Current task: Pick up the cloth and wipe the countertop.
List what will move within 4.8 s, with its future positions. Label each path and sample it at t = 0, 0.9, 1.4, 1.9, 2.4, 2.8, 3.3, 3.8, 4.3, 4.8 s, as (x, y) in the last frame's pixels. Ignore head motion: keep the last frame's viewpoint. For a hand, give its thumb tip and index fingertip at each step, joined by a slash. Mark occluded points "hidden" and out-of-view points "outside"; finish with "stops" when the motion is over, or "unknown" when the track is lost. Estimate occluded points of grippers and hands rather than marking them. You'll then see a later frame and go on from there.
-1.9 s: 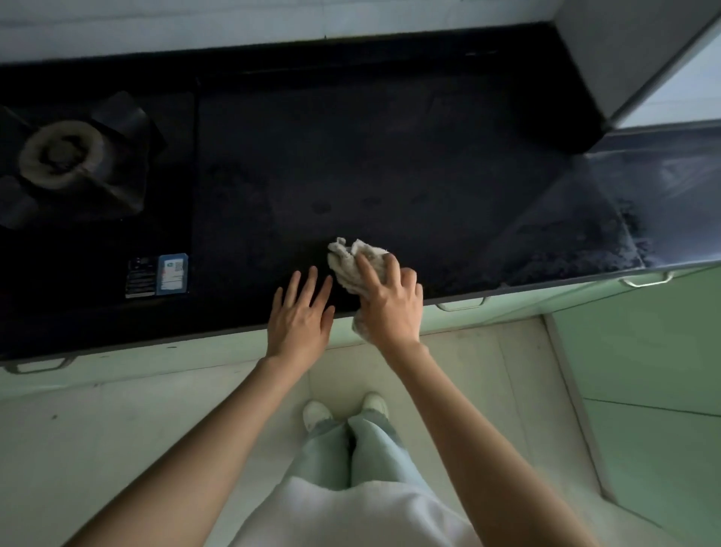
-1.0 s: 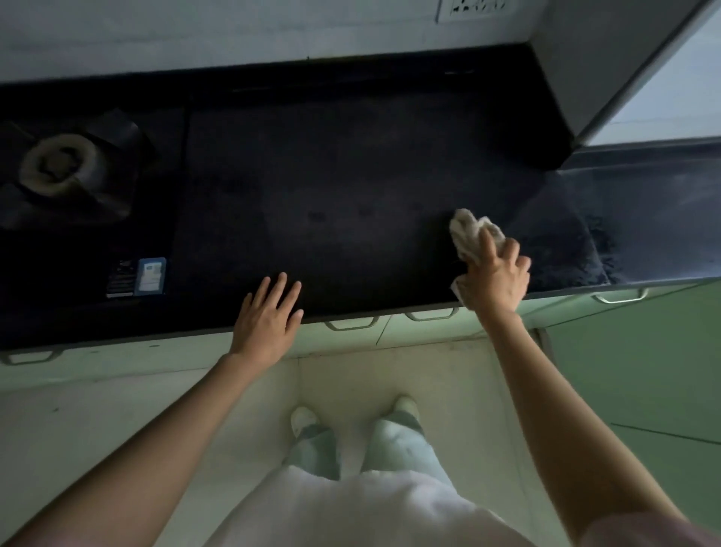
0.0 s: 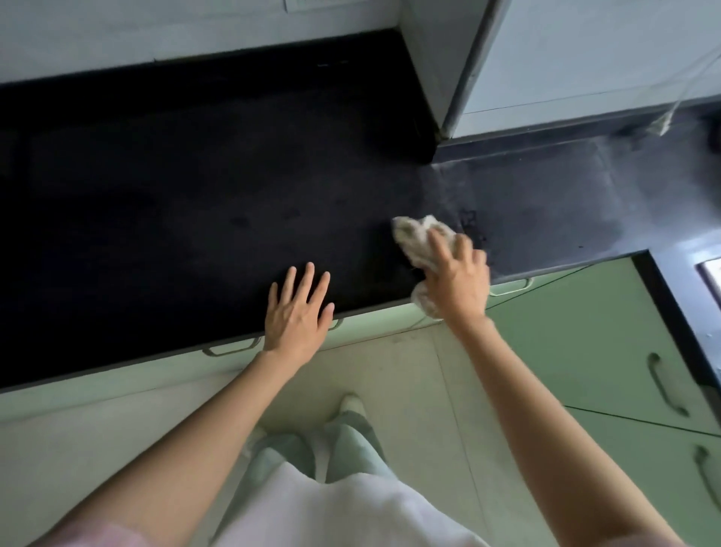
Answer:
crumpled off-white cloth: (424, 246) (417, 195) (448, 225) (264, 277) (164, 308) (150, 299) (74, 281) (55, 238) (28, 186) (41, 183)
left hand: (329, 306)/(322, 282) (329, 305)/(323, 280) (328, 305)/(322, 279) (193, 336)/(186, 306) (110, 375)/(102, 344) (110, 373)/(102, 338) (113, 371)/(98, 333) (110, 371)/(104, 341) (108, 367)/(103, 339) (88, 362)/(89, 335)
right hand: (432, 284)/(436, 235) (421, 219)/(422, 181) (444, 266)/(458, 217) (285, 312)/(268, 263) (189, 342)/(169, 297) (172, 331)/(151, 287) (100, 294)/(66, 267) (76, 249)/(44, 222) (45, 198)/(19, 168) (61, 195)/(32, 164)

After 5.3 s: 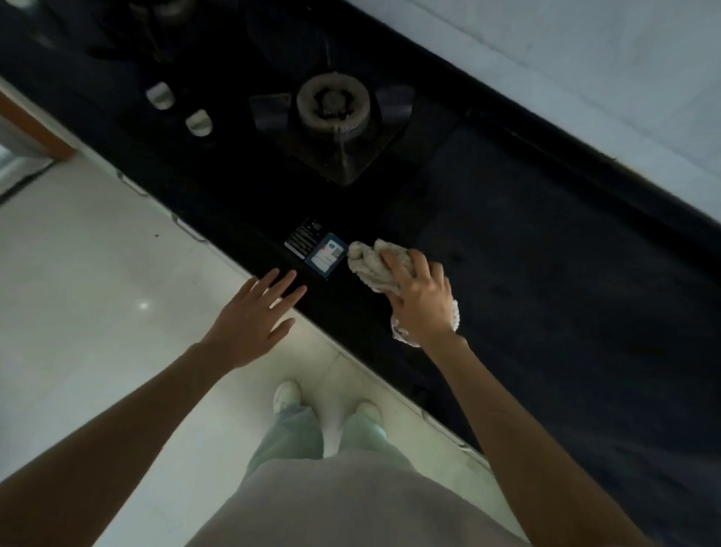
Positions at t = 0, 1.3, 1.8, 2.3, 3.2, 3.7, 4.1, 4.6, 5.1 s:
crumpled off-white cloth: (382, 270) (394, 218) (397, 231) (350, 305) (503, 410) (405, 350) (412, 348) (321, 302) (328, 301)
left hand: (293, 319)/(296, 291) (290, 324)/(300, 289) (279, 326)/(300, 289) (279, 331)/(298, 292) (281, 333)/(300, 291) (278, 333)/(299, 290) (262, 318)/(284, 279) (224, 296)/(242, 258) (224, 296)/(243, 258)
right hand: (389, 292)/(390, 253) (391, 237)/(404, 202) (396, 249)/(411, 215) (347, 340)/(366, 300) (486, 434)/(525, 415) (398, 385)/(423, 349) (394, 379)/(427, 344) (310, 336)/(326, 301) (320, 344)/(341, 303)

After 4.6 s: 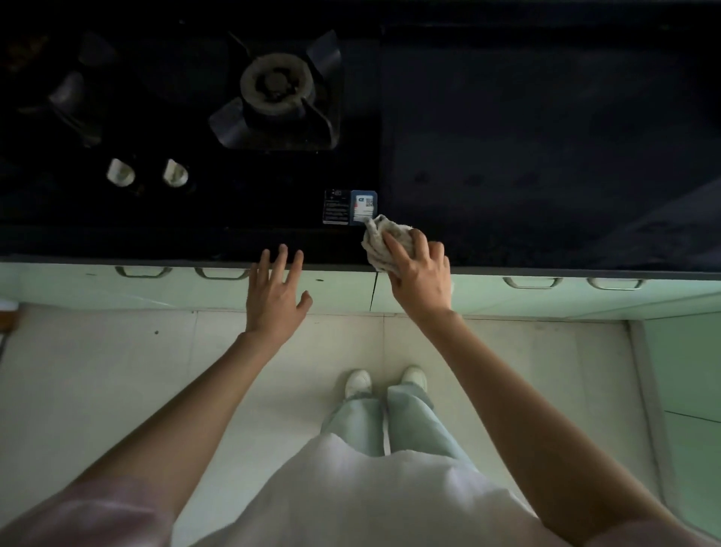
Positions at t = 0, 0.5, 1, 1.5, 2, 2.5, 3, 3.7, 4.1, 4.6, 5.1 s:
crumpled off-white cloth: (386, 246) (392, 241) (399, 244) (596, 238) (634, 238) (549, 238) (709, 244) outside outside outside outside
left hand: (303, 298)/(295, 258) (302, 298)/(296, 258) (305, 295)/(293, 255) (491, 281)/(489, 240) (486, 296)/(484, 252) (480, 305)/(481, 258) (602, 274)/(610, 229) (640, 294)/(644, 251) (649, 283)/(663, 239) (640, 285)/(655, 241) (655, 278)/(664, 237)
right hand: (396, 278)/(391, 241) (409, 278)/(404, 234) (411, 278)/(406, 235) (601, 267)/(612, 227) (636, 275)/(644, 231) (548, 280)/(555, 231) (705, 273)/outside outside outside outside outside

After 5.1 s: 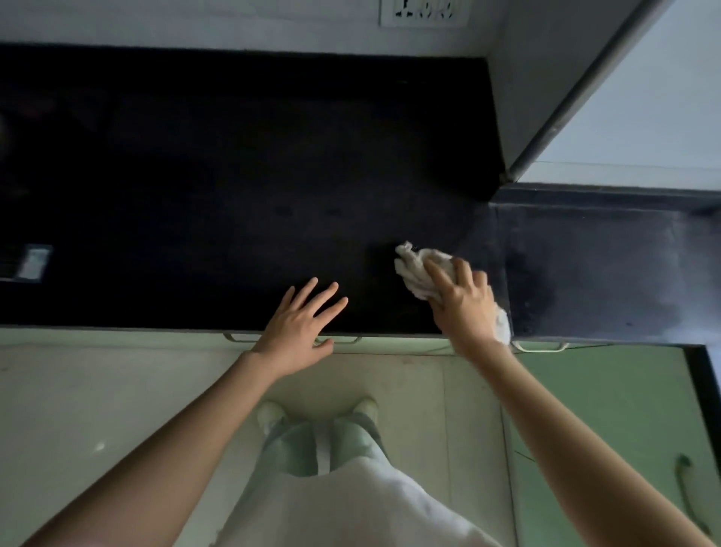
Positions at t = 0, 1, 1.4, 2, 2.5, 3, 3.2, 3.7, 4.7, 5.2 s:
crumpled off-white cloth: (425, 275) (417, 242) (395, 282) (348, 276) (258, 234) (43, 352) outside outside outside outside
left hand: (333, 338)/(344, 295) (333, 338)/(343, 296) (336, 336)/(343, 297) (219, 310)/(213, 284) (69, 376)/(35, 351) outside outside outside outside outside
right hand: (437, 304)/(431, 266) (420, 262)/(425, 226) (394, 305)/(402, 269) (352, 294)/(360, 246) (267, 243)/(247, 181) (58, 362)/outside outside outside outside outside

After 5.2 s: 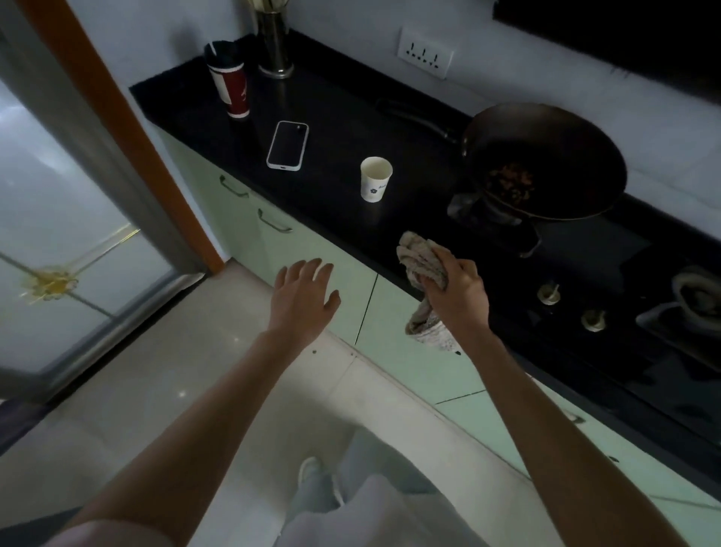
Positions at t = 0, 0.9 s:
crumpled off-white cloth: (425, 275) (419, 230)
left hand: (335, 289)/(327, 262) (344, 236)/(338, 220)
right hand: (423, 281)/(436, 249) (412, 230)/(426, 206)

